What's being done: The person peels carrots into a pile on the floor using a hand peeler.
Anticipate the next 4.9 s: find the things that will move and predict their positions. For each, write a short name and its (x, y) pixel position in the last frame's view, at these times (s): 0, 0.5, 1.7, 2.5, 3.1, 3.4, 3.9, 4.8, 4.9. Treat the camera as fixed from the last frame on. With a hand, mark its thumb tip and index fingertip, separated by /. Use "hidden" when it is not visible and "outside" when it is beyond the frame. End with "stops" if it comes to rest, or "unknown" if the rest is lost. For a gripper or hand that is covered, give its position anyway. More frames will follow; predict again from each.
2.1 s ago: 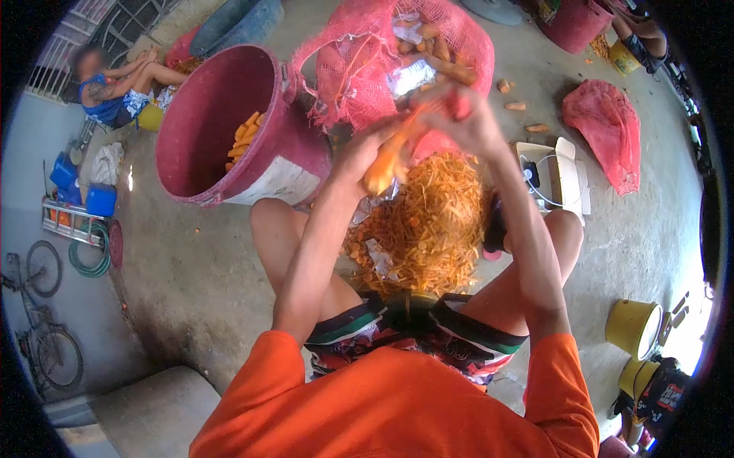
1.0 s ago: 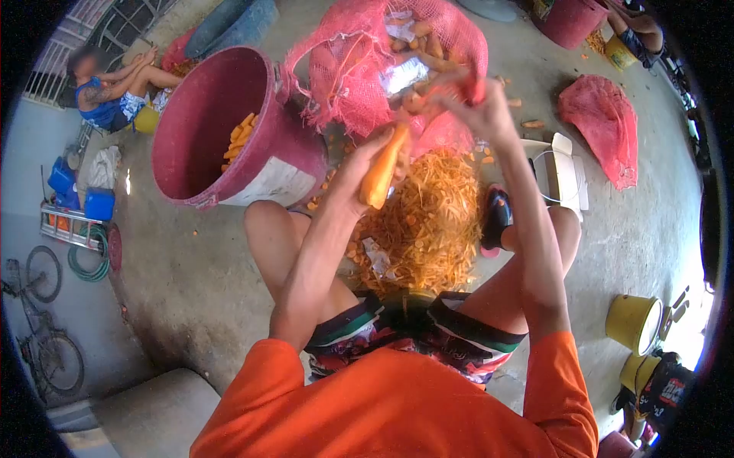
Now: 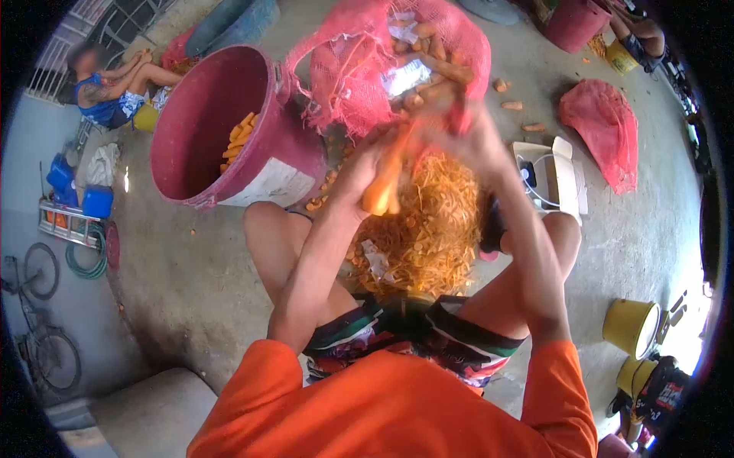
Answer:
long tapered carrot: (385, 174) (384, 154) (390, 170) (391, 160) (388, 131) (389, 136) (385, 137) (383, 140) (378, 141)
orange hand peeler: (417, 137) (401, 154) (417, 169) (454, 110) (419, 164) (437, 148) (442, 157) (420, 173) (417, 170)
red-handled knife: (460, 112) (442, 118) (460, 138) (485, 92) (408, 139) (444, 104) (439, 114) (418, 135) (416, 135)
left hand: (390, 131)/(405, 128) (384, 116)/(402, 110) (394, 132)/(408, 122) (386, 126)/(388, 128) (403, 146)/(404, 146) (404, 152)/(400, 158) (391, 139)/(401, 149) (402, 142)/(398, 141) (400, 143)/(389, 138)
right hand: (426, 129)/(424, 111) (404, 148)/(401, 127) (428, 145)/(427, 128) (463, 102)/(466, 84) (426, 147)/(419, 129) (441, 114)/(447, 112) (438, 125)/(448, 123) (419, 151)/(413, 135) (415, 148)/(412, 136)

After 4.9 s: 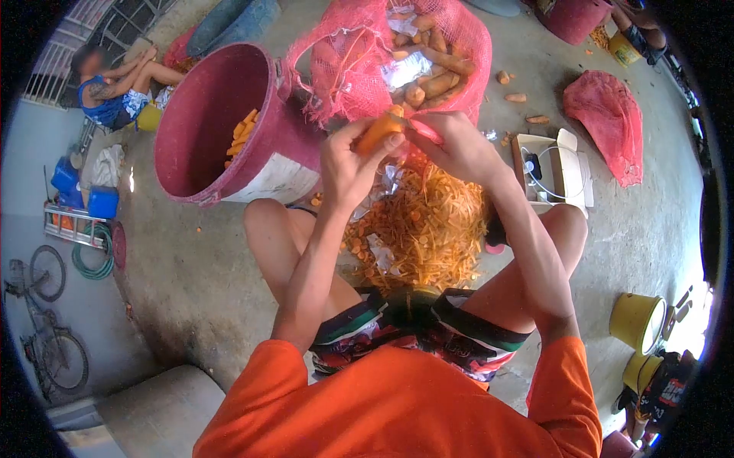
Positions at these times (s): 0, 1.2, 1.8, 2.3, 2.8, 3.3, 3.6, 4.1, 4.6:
long tapered carrot: (380, 133) (228, 146) stops
short thick carrot: (415, 95) (410, 84) (399, 108) (387, 112) (387, 138) (389, 148) (387, 146) (389, 148) (394, 153)
orange hand peeler: (419, 161) (482, 135) (439, 148) (438, 151) (424, 134) (421, 126) (426, 115) (438, 92) (425, 115)
red-handled knife: (416, 126) (486, 97) (432, 109) (424, 112) (467, 94) (461, 103) (468, 97) (495, 73) (468, 90)
left hand: (400, 134)/(389, 129) (422, 90)/(411, 76) (417, 107)/(404, 98) (402, 113)/(393, 107) (382, 101)/(402, 103) (390, 110)/(404, 115) stops
right hand: (416, 139)/(413, 127) (483, 111)/(491, 107) (435, 122)/(430, 107) (434, 120)/(435, 111) (433, 129)/(432, 104) (429, 125)/(425, 106) (429, 120)/(426, 102) (443, 99)/(439, 83) (433, 107)/(431, 93)

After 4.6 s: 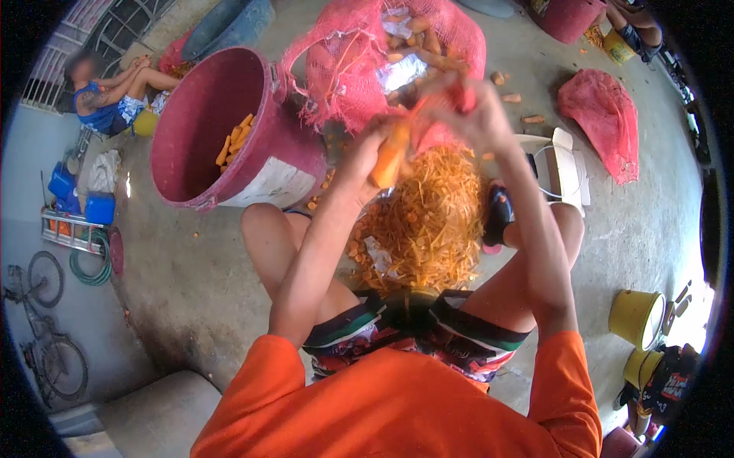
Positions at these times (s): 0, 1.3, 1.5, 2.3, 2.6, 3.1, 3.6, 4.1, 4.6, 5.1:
short thick carrot: (390, 156) (383, 140) (382, 142) (377, 152) (384, 155) (388, 157) (369, 153) (378, 156) stops
orange hand peeler: (420, 117) (403, 144) (399, 149) (415, 132) (424, 108) (416, 143) (429, 95) (394, 145) (431, 94) (394, 157)
red-handled knife: (463, 92) (446, 102) (444, 110) (464, 96) (473, 87) (458, 122) (489, 79) (431, 121) (475, 75) (438, 132)
left hand: (387, 116)/(400, 118) (380, 110)/(395, 111) (378, 108)/(393, 109) (374, 111)/(395, 115) (377, 119)/(395, 121) (382, 119)/(398, 123) (363, 115)/(384, 122) (374, 117)/(391, 117) (377, 123)/(389, 128) (384, 124)/(391, 126)
right hand: (429, 109)/(426, 95) (412, 134)/(409, 115) (411, 138)/(407, 117) (420, 127)/(420, 105) (433, 113)/(431, 95) (423, 138)/(419, 120) (441, 106)/(433, 86) (408, 142)/(403, 120) (432, 107)/(427, 86) (417, 140)/(411, 120)

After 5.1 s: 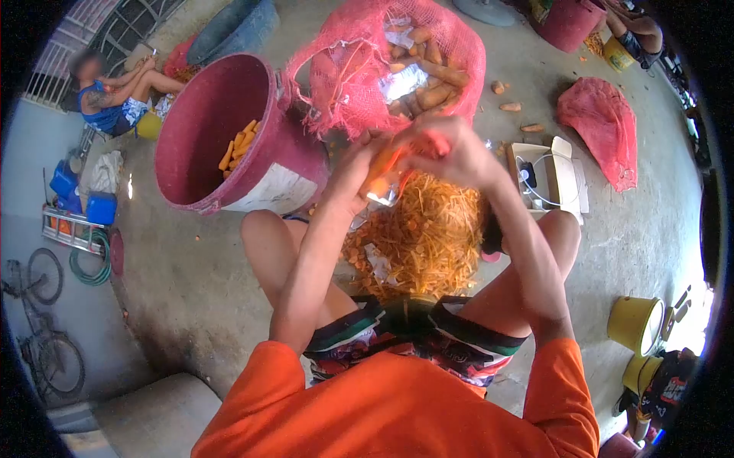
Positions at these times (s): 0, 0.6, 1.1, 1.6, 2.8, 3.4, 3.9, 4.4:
short thick carrot: (381, 169) (381, 175) (377, 167) (376, 131) (368, 144) (372, 147) (206, 150) hidden
orange hand peeler: (395, 165) (395, 171) (440, 102) (420, 151) (408, 173) (394, 178) (444, 156) (470, 145)
red-handled knife: (437, 141) (433, 147) (490, 87) (426, 123) (403, 149) (402, 154) (450, 119) (485, 101)
left hand: (385, 133)/(392, 135) (381, 134)/(392, 137) (379, 130)/(397, 138) (369, 125)/(380, 113) (391, 156)/(365, 133) (376, 160)/(365, 138) (226, 139)/(234, 125) (444, 80)/(445, 62)
right hand: (417, 149)/(412, 130) (414, 152)/(407, 136) (449, 102)/(450, 91) (429, 141)/(428, 123) (413, 154)/(408, 138) (399, 159)/(396, 139) (438, 131)/(451, 132) (479, 116)/(488, 113)

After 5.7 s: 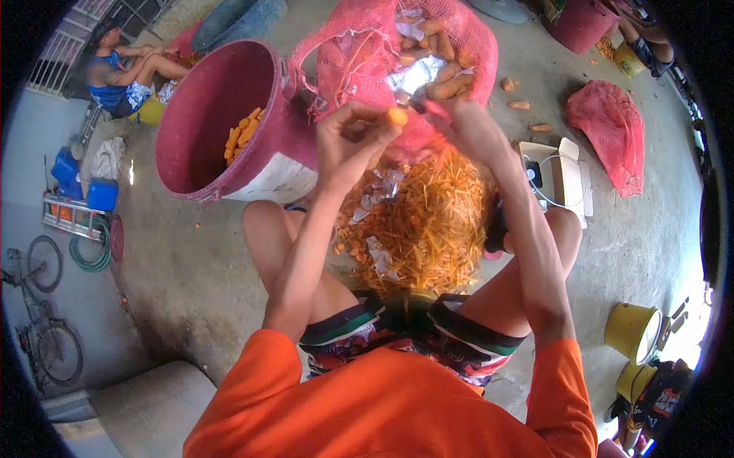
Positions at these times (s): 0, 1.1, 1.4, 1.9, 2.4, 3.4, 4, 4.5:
large carrot: (381, 118) (387, 164) (389, 165) (378, 161) (370, 156) (378, 158) stops
orange hand peeler: (436, 147) (440, 102) (444, 104) (427, 116) (432, 112) (429, 114) (429, 116) (441, 100)
red-handled knife: (431, 108) (487, 82) (490, 84) (471, 120) (476, 104) (472, 96) (479, 98) (483, 88)
left hand: (396, 123)/(388, 117) (390, 127)/(402, 129) (391, 127)/(403, 129) (380, 120)/(395, 132) (368, 114)/(385, 122) (382, 123)/(394, 124) stops
right hand: (441, 124)/(444, 116) (443, 109)/(440, 97) (443, 119)/(441, 102) (441, 134)/(439, 122) (448, 114)/(445, 87) (431, 128)/(428, 107) (434, 127)/(432, 111) (444, 110)/(442, 95)

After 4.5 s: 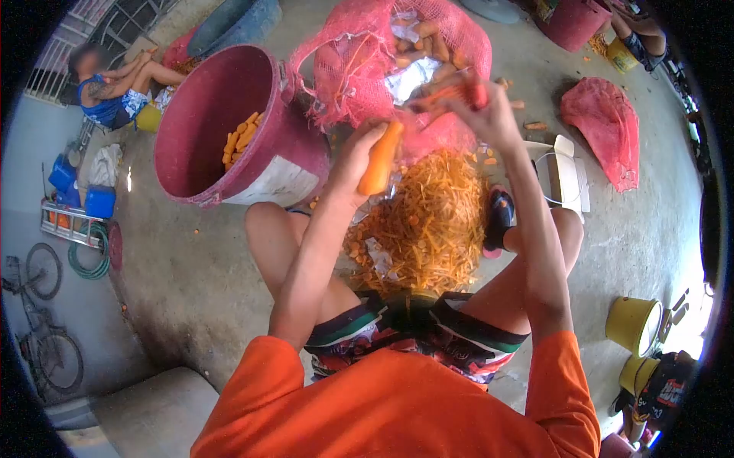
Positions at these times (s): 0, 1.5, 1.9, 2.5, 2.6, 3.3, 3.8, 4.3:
large carrot: (381, 158) (384, 159) (380, 159) (388, 152) (384, 146) (385, 159) (385, 164) (388, 173)
orange hand peeler: (437, 100) (434, 99) (437, 100) (403, 151) (402, 149) (418, 119) (426, 119) (413, 146)
red-handled knife: (478, 87) (475, 87) (482, 79) (441, 115) (443, 113) (463, 100) (476, 96) (452, 127)
left hand: (382, 124)/(393, 123) (386, 126)/(400, 129) (390, 131)/(404, 131) (389, 118)/(402, 119) (389, 110)/(403, 113) (389, 120)/(405, 122) (386, 123)/(399, 126) (391, 131)/(398, 132)
right hand: (441, 109)/(438, 95) (435, 112)/(435, 96) (439, 111)/(437, 94) (412, 145)/(406, 128) (414, 143)/(409, 125) (431, 116)/(430, 101) (434, 128)/(429, 108) (434, 133)/(426, 121)

